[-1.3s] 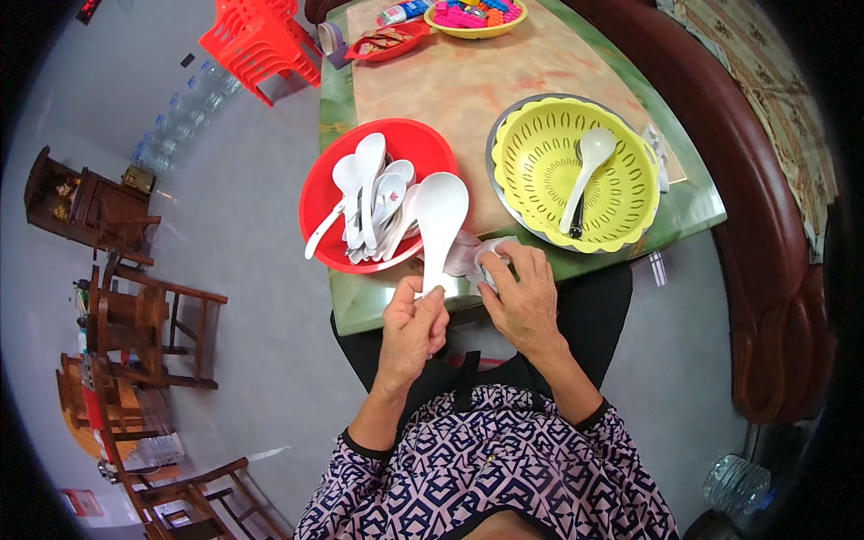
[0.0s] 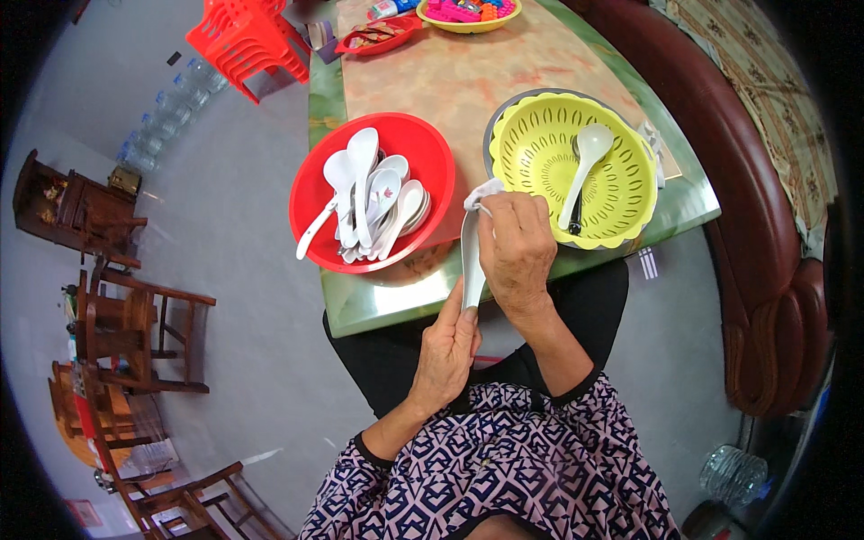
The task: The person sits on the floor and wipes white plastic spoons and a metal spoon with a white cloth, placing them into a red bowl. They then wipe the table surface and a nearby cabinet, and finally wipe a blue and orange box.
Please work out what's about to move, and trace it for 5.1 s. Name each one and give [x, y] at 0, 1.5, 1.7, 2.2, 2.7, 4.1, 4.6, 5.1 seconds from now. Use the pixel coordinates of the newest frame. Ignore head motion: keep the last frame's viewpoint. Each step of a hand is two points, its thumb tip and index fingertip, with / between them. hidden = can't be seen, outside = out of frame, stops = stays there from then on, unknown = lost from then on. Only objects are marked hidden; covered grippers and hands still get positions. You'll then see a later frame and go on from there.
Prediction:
white plastic ladle: [473, 259] [468, 241] [470, 270] [469, 256] [482, 254] [487, 276] [463, 259] [454, 262]
white wiping cloth: [483, 198] [450, 248] [459, 229] [470, 258] [505, 227] [499, 203] [488, 204] [458, 290]
left hand: [470, 312]/[463, 276] [463, 305]/[471, 288] [470, 315]/[465, 279] [467, 314]/[457, 280] [464, 306]/[482, 290] [470, 319]/[463, 289] [459, 293]/[471, 272] [436, 289]/[464, 325]
right hand: [488, 219]/[485, 204] [473, 275]/[460, 259] [482, 242]/[473, 224] [478, 295]/[475, 280] [505, 239]/[514, 212] [502, 195]/[489, 196] [481, 220]/[481, 195] [462, 288]/[452, 267]

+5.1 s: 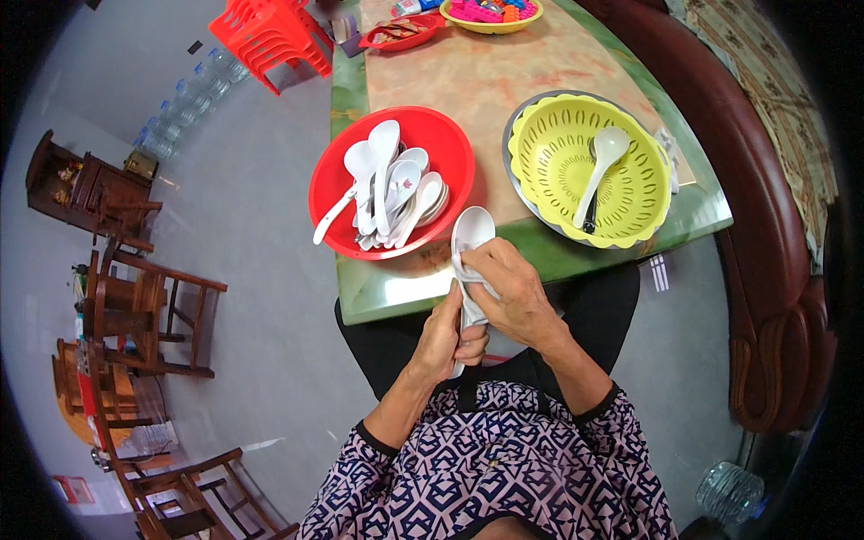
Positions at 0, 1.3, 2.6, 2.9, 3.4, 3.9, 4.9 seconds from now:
white plastic ladle: [468, 254] [472, 246] [429, 269] [426, 269] [417, 275] [406, 247] [472, 248]
white wiping cloth: [471, 281] [483, 253] [485, 330] [482, 340] [459, 320] [483, 352] [502, 262]
left hand: [449, 280]/[475, 318] [458, 274]/[493, 302] [362, 215]/[415, 212] [355, 218]/[409, 214] [352, 222]/[406, 227] [328, 189]/[384, 184] [461, 280]/[472, 254]
right hand: [476, 280]/[467, 258] [476, 245]/[476, 228] [488, 337]/[480, 325] [486, 341]/[479, 329] [444, 305]/[434, 304] [479, 345]/[467, 333] [493, 275]/[496, 240]

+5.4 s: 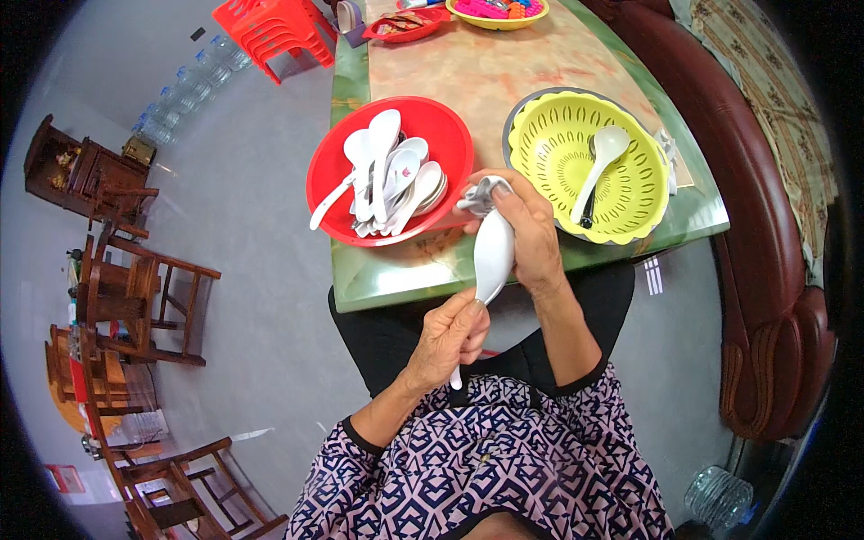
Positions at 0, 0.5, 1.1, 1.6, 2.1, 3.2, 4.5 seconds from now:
white plastic ladle: [491, 270] [456, 258] [477, 261] [467, 253] [451, 269] [458, 267] [398, 211]
white wiping cloth: [482, 197] [459, 226] [505, 194] [503, 198] [461, 217] [460, 271] [451, 323]
left hand: [475, 303]/[494, 292] [458, 283]/[479, 275] [479, 290]/[453, 244] [460, 276]/[457, 242] [439, 261]/[464, 257] [441, 265]/[463, 253] [396, 226]/[420, 213]
right hand: [498, 194]/[477, 182] [449, 271]/[429, 240] [504, 194]/[507, 173] [503, 197]/[501, 175] [459, 249]/[454, 208] [466, 281]/[456, 252] [446, 328]/[450, 297]

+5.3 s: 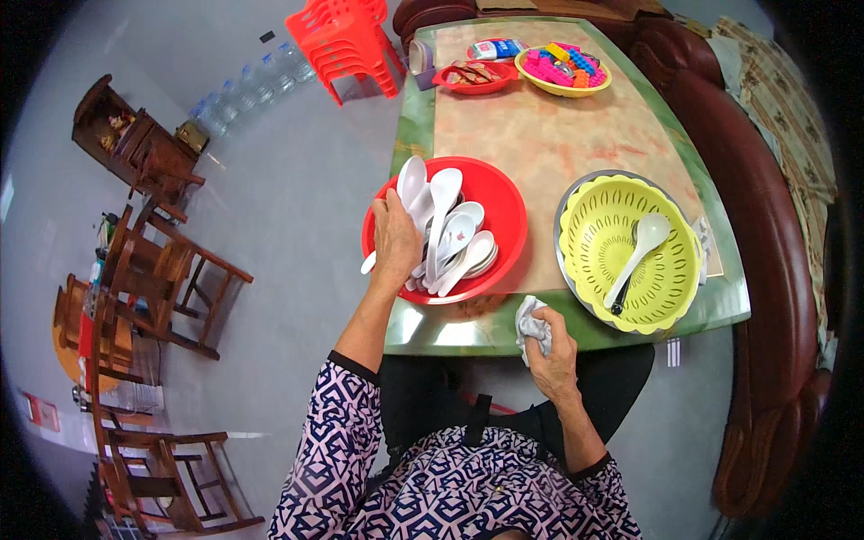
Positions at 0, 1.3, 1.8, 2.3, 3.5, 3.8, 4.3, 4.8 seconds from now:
white plastic ladle: [406, 196] [418, 209] stops
off-white plastic ladle: [640, 250] [642, 245] [587, 253] [539, 334] [523, 323] [518, 318] stops
white wiping cloth: [532, 327] [524, 334] [534, 338] [554, 314] [534, 318] [525, 298] [516, 326] [531, 299]
left hand: [405, 219]/[398, 198] [616, 274]/[600, 276] [552, 286]/[565, 290] [516, 376]/[521, 384] [509, 370]/[517, 383] [505, 365]/[511, 374] [502, 362]/[510, 371] [504, 364]/[512, 365]
right hand: [531, 339]/[537, 316] [519, 346]/[531, 312] [529, 348]/[543, 319] [554, 336]/[560, 316] [527, 323]/[534, 306] [522, 309]/[528, 292] [516, 332]/[519, 315] [525, 308]/[533, 292]

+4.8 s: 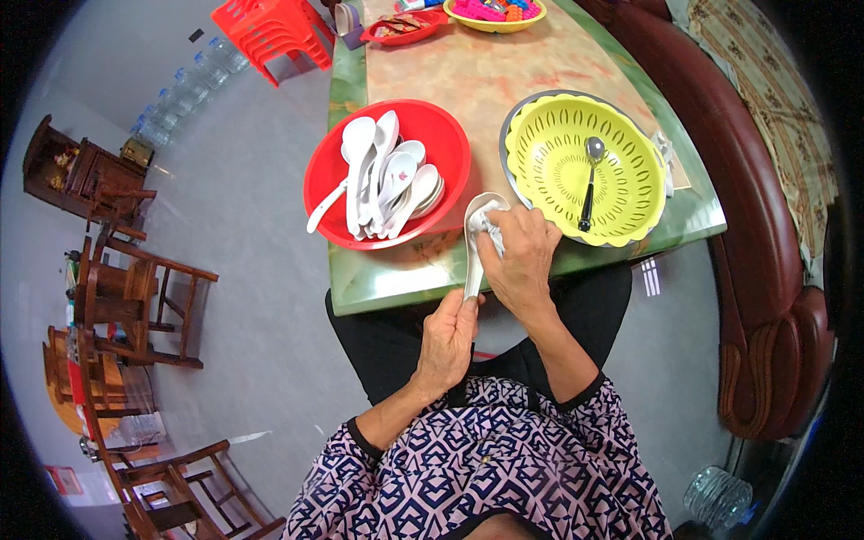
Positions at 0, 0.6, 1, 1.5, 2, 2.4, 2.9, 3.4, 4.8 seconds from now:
off-white plastic ladle: [475, 248] [477, 222] [444, 219] [415, 231] [428, 247] [422, 252] [421, 236] [417, 193] [477, 259]
white wiping cloth: [487, 225] [491, 246] [464, 249] [487, 295] [465, 270] [458, 279] [480, 320] [474, 324] [503, 261]
left hand: [472, 299]/[481, 300] [469, 289]/[476, 295] [410, 180]/[446, 178] [350, 183]/[399, 177] [377, 206]/[421, 195] [368, 207]/[418, 197] [361, 181]/[408, 176] [440, 222]/[428, 190] [469, 275]/[490, 280]
right hand: [483, 236]/[489, 218] [482, 251]/[479, 228] [457, 259]/[448, 235] [480, 307]/[478, 290] [459, 279]/[459, 258] [447, 280]/[438, 280] [471, 326]/[463, 323] [487, 334]/[479, 299] [495, 245]/[504, 228]

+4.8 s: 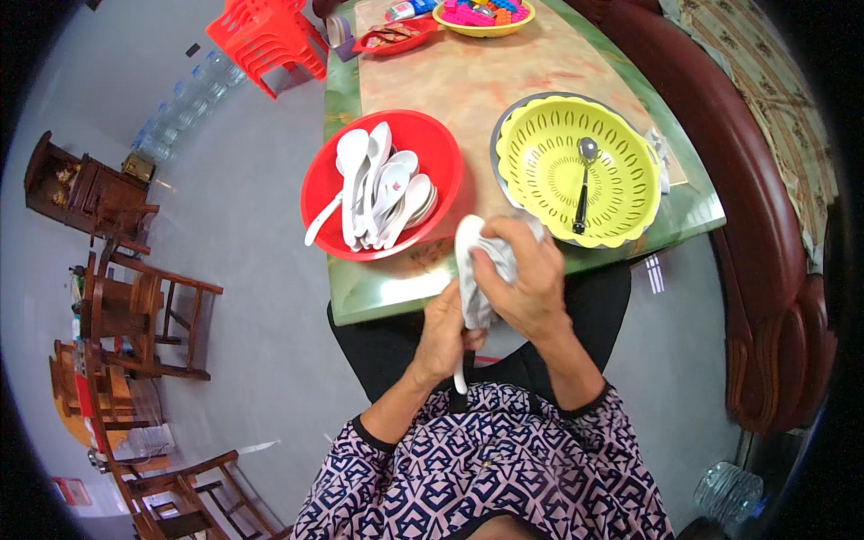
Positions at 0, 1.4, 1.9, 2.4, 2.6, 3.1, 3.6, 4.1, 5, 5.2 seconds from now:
off-white plastic ladle: [468, 266] [445, 246] [466, 258] [437, 232] [450, 229] [437, 231] [410, 234] [420, 228] [350, 170] [345, 157]
white wiping cloth: [491, 267] [479, 233] [462, 205] [458, 243] [464, 248] [448, 256] [452, 322] [462, 319] [474, 301] [484, 276]
left hand: [461, 282]/[482, 287] [431, 259]/[460, 245] [448, 270]/[477, 289] [421, 247]/[428, 217] [425, 246]/[444, 216] [404, 182]/[435, 182] [377, 176]/[403, 174] [449, 268]/[460, 263] [346, 232]/[335, 211] [350, 210]/[332, 188]
right hand: [484, 252]/[491, 235] [454, 262]/[466, 213] [467, 215]/[451, 194] [443, 255]/[448, 230] [444, 264]/[449, 244] [440, 270]/[434, 264] [450, 326]/[441, 324] [463, 315]/[454, 325] [473, 309]/[473, 299] [480, 288]/[489, 282]

